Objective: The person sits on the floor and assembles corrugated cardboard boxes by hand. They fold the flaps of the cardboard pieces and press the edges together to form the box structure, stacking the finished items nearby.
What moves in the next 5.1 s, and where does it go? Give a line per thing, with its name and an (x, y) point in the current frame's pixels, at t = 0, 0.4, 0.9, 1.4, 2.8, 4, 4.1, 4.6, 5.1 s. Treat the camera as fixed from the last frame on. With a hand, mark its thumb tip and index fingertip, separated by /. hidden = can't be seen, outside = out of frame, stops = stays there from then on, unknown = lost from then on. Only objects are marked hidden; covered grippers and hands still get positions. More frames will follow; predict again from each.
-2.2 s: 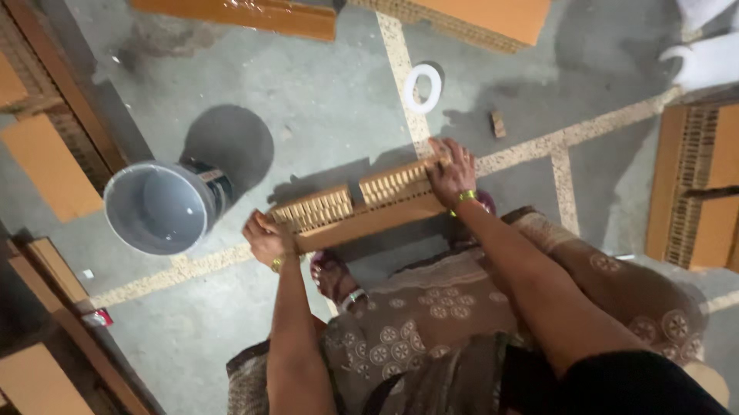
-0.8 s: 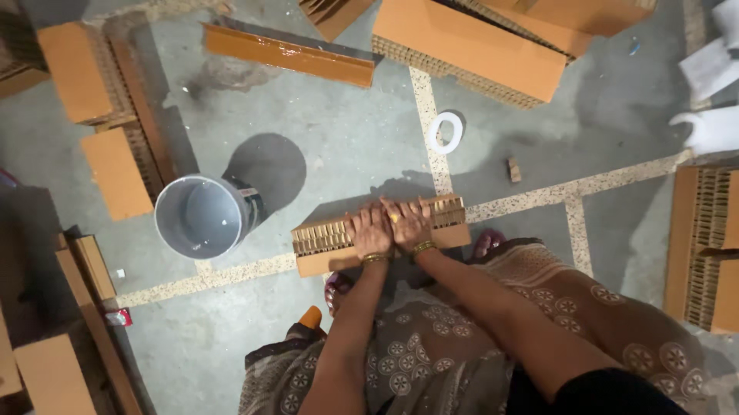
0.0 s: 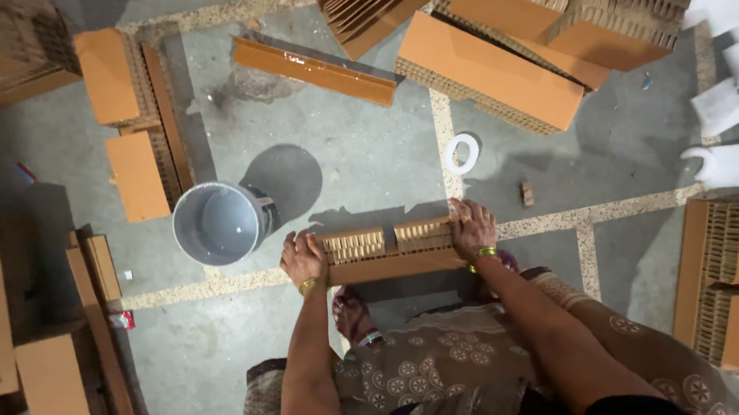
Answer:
left hand: (310, 236)/(305, 229) (309, 238)/(303, 232) (308, 238)/(301, 232) (338, 237)/(328, 228) (343, 240)/(332, 225) (393, 242)/(386, 226) (393, 240)/(388, 226) (367, 238)/(361, 227) (308, 238)/(303, 231)
right hand: (452, 217)/(453, 199) (469, 173)/(484, 148) (403, 253)/(400, 243) (443, 228)/(443, 210) (438, 232)/(434, 209) (399, 247)/(393, 224) (400, 246)/(393, 223) (419, 232)/(417, 207) (451, 221)/(453, 202)

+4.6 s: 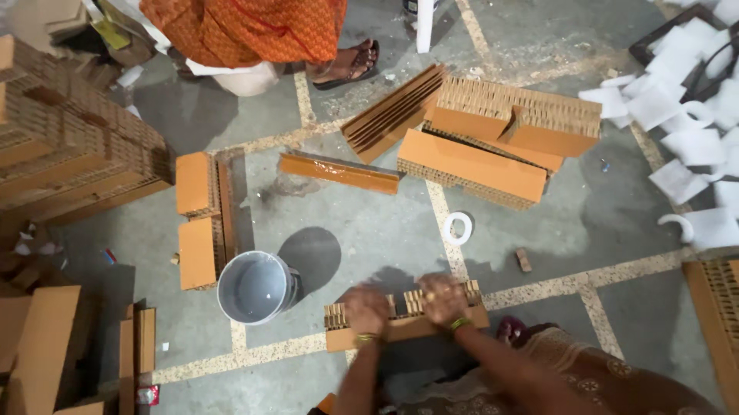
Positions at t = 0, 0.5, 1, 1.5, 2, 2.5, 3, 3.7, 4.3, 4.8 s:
left hand: (378, 301)/(373, 292) (328, 302)/(324, 298) (377, 301)/(368, 298) (408, 302)/(400, 293) (334, 306)/(324, 299) (332, 304)/(326, 299) (378, 298)/(367, 293) (381, 302)/(373, 293) (372, 302)/(363, 301) (410, 306)/(400, 294)
right hand: (425, 294)/(421, 272) (452, 283)/(453, 268) (428, 294)/(426, 272) (411, 305)/(406, 287) (456, 289)/(459, 269) (455, 286)/(457, 268) (409, 308)/(406, 289) (419, 306)/(418, 285) (451, 289)/(453, 268) (413, 308)/(408, 288)

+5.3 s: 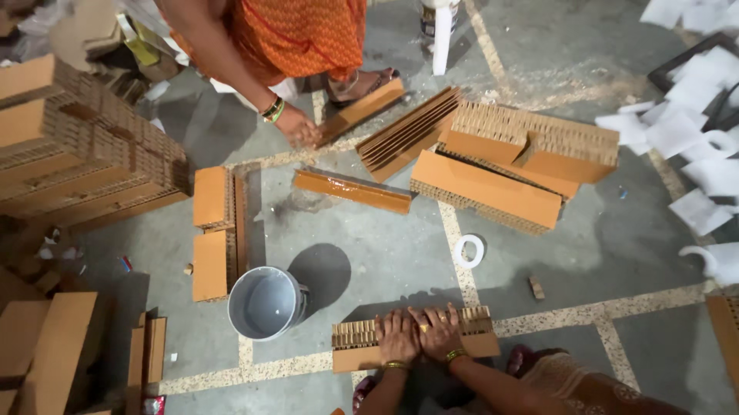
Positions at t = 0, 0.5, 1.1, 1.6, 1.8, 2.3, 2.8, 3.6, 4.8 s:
left hand: (413, 328)/(407, 317) (336, 322)/(326, 313) (358, 320)/(350, 313) (412, 328)/(405, 313) (413, 329)/(406, 312) (336, 327)/(329, 318) (341, 325)/(331, 316) (404, 322)/(398, 311) (363, 324)/(353, 313)
right hand: (419, 328)/(412, 308) (455, 313)/(456, 291) (447, 314)/(448, 292) (414, 330)/(410, 309) (417, 329)/(412, 307) (460, 312)/(463, 290) (460, 311)/(463, 290) (410, 327)/(409, 305) (436, 319)/(436, 292)

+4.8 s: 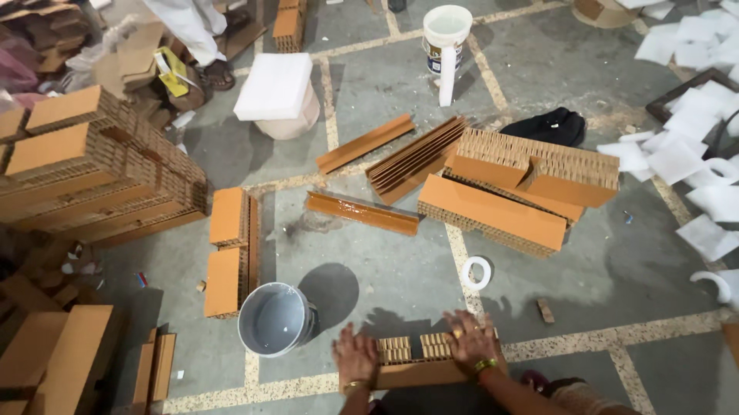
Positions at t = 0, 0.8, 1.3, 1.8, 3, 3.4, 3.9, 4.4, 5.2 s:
honeycomb cardboard block with edge strip: (420, 359) (418, 356) (411, 350) (418, 355) (417, 347) (420, 351) (423, 350) (419, 358) (418, 335)
left hand: (370, 337)/(361, 326) (416, 339)/(409, 319) (339, 332)/(331, 323) (386, 335)/(377, 325) (347, 335)/(341, 330) (351, 337)/(344, 331) (426, 341)/(421, 327) (425, 347)/(418, 332) (312, 355)/(335, 351)
right hand: (444, 332)/(443, 305) (424, 341)/(420, 317) (456, 323)/(456, 301) (434, 337)/(432, 314) (474, 326)/(475, 307) (476, 327)/(478, 308) (430, 342)/(426, 324) (424, 356)/(421, 328) (520, 311)/(501, 320)

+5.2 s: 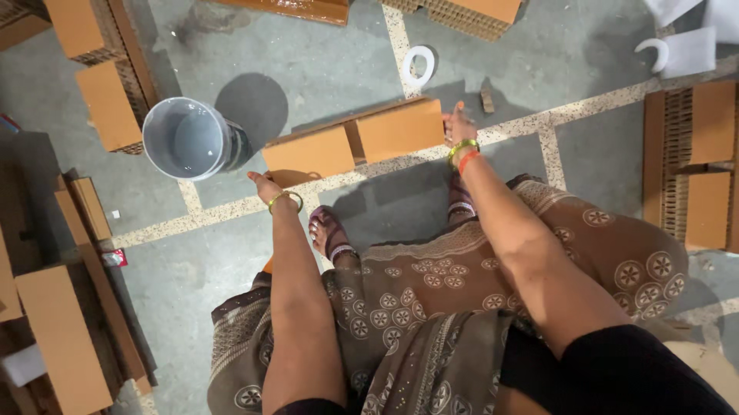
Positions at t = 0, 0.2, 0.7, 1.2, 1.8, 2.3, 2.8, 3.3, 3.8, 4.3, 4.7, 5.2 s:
honeycomb cardboard block with edge strip: (354, 142) (358, 163) (359, 140) (362, 167) (364, 167) stops
left hand: (246, 175)/(272, 170) (256, 189)/(274, 186) (245, 175)/(272, 168) (257, 186)/(282, 204) (280, 143)/(271, 143) (295, 146)/(295, 146) (359, 138)/(355, 141) (357, 140)/(351, 142) (268, 148)/(281, 157) (272, 145)/(274, 147) (353, 140)/(349, 142) (352, 136)/(349, 142)
right hand: (459, 103)/(439, 117) (460, 124)/(447, 146) (459, 112)/(449, 129) (450, 136)/(451, 157) (418, 120)/(421, 110) (415, 115)/(423, 116) (365, 137)/(372, 143) (369, 137)/(383, 150) (420, 116)/(426, 125) (417, 116)/(426, 123) (360, 141)/(367, 146) (358, 137)/(367, 143)

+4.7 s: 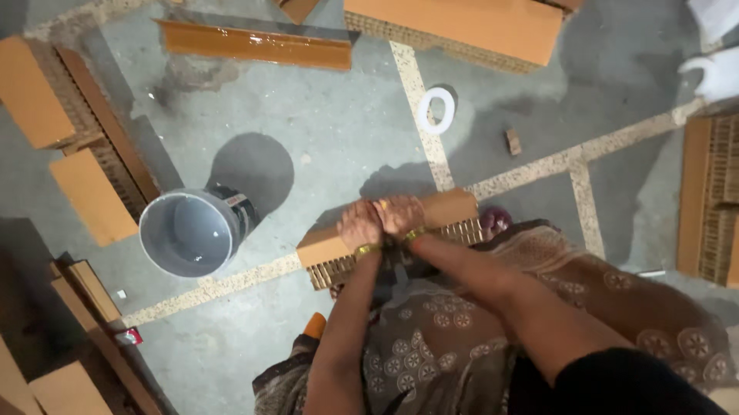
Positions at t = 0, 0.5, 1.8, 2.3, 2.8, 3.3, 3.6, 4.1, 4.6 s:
left hand: (370, 207)/(365, 207) (368, 203)/(365, 206) (361, 217)/(354, 214) (380, 209)/(374, 208) (307, 224)/(304, 224) (293, 223)/(298, 230) (308, 224)/(304, 225) (377, 210)/(372, 211) (364, 210)/(356, 218)
right hand: (378, 208)/(385, 210) (375, 204)/(385, 206) (402, 203)/(413, 209) (388, 206)/(396, 207) (439, 179)/(456, 179) (449, 180)/(450, 187) (439, 184)/(445, 186) (386, 211)/(390, 209) (396, 201)/(408, 201)

